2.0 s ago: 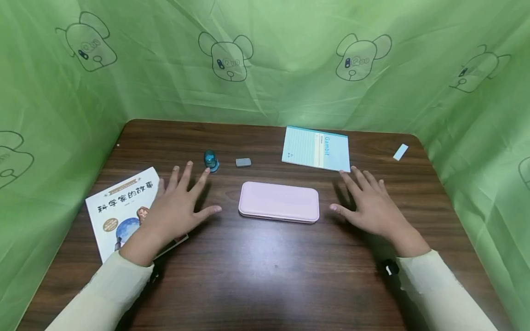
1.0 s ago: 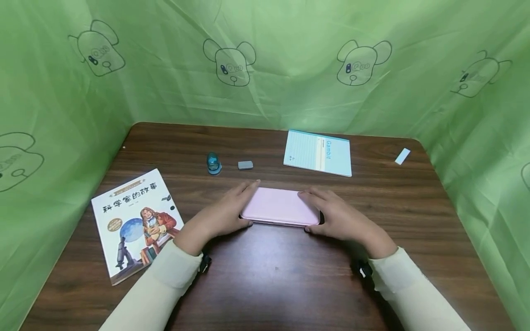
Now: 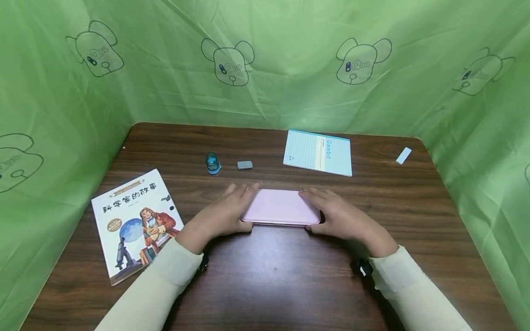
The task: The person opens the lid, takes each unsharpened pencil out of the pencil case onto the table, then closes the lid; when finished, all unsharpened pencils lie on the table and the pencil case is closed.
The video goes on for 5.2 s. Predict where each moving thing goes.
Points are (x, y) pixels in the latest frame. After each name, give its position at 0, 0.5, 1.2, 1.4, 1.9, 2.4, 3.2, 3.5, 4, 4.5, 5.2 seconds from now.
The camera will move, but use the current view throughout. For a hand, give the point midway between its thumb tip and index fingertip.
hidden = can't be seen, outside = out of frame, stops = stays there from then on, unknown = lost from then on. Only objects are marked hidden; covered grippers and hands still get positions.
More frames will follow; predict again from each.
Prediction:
left hand: (254, 205) (253, 205) (252, 207) (249, 207) (246, 212) (248, 213) stops
right hand: (303, 211) (304, 211) (309, 208) (310, 207) (313, 191) (319, 167) (321, 166) (310, 188) (299, 208) (298, 209) (298, 217)

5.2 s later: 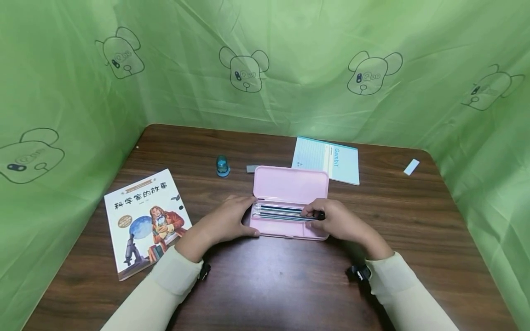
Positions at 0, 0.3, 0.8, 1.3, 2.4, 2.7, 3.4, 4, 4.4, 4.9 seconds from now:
dark blue pencil: (287, 217) (287, 218) (293, 218) (330, 211) (365, 226) (369, 229) stops
right hand: (305, 222) (306, 223) (308, 221) (346, 218) (383, 234) (374, 226) (304, 214) (303, 221) stops

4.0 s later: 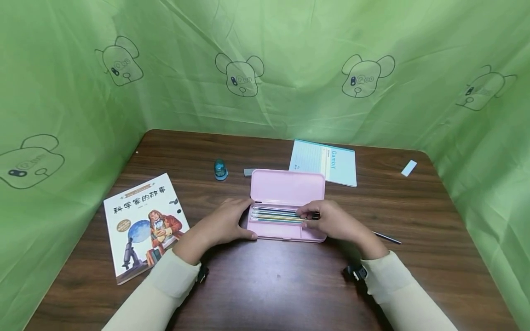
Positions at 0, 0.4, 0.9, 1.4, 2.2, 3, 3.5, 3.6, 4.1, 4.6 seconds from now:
teal pencil: hidden hidden (286, 221) (290, 220) (370, 214) (365, 220) (368, 225) stops
right hand: (300, 222) (300, 224) (300, 224) (308, 225) (388, 227) (383, 230) (377, 224) (368, 221) (310, 220) (300, 224)

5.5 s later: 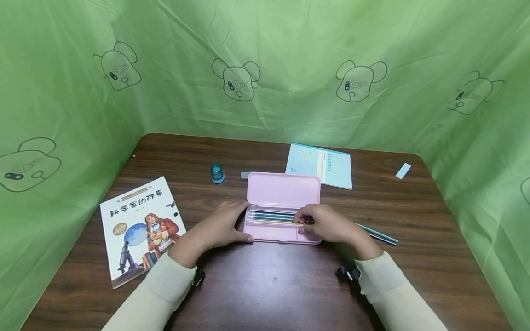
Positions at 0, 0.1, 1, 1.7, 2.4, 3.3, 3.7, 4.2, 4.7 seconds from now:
yellow pencil: (283, 223) (283, 223) (306, 216) (360, 216) (360, 220) (362, 223) stops
right hand: (298, 228) (298, 228) (326, 223) (376, 225) (374, 224) (311, 217) (298, 221) (296, 225) (298, 228)

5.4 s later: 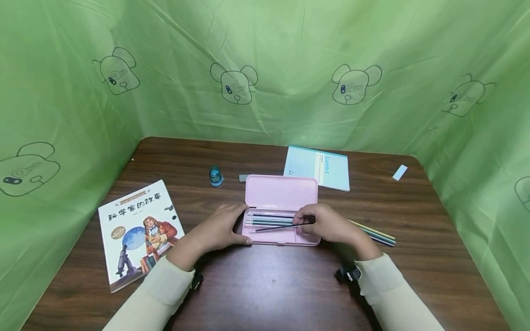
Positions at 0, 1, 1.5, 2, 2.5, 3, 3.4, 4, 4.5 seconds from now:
black pencil: (286, 227) (356, 230) (357, 238) (359, 241) stops
right hand: (296, 229) (377, 236) (374, 247) (373, 250) (372, 248) (352, 234) (310, 224) (292, 227) (295, 229)

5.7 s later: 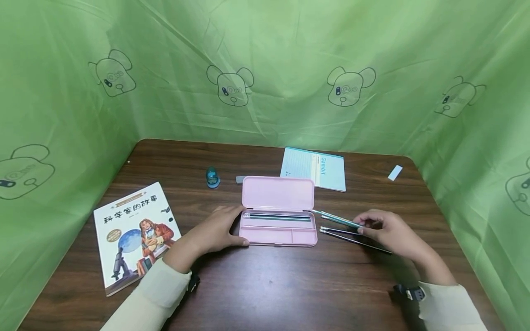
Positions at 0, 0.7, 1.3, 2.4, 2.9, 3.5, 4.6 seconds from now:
teal pencil: (343, 220) (353, 218) (353, 218) (356, 219) (356, 219) (356, 219) hidden
pink and dark striped pencil: hidden hidden hidden hidden (278, 226) (278, 226) (302, 219)
right hand: (357, 228) (366, 226) (365, 227) (300, 225) (289, 229) (290, 230) (320, 226)

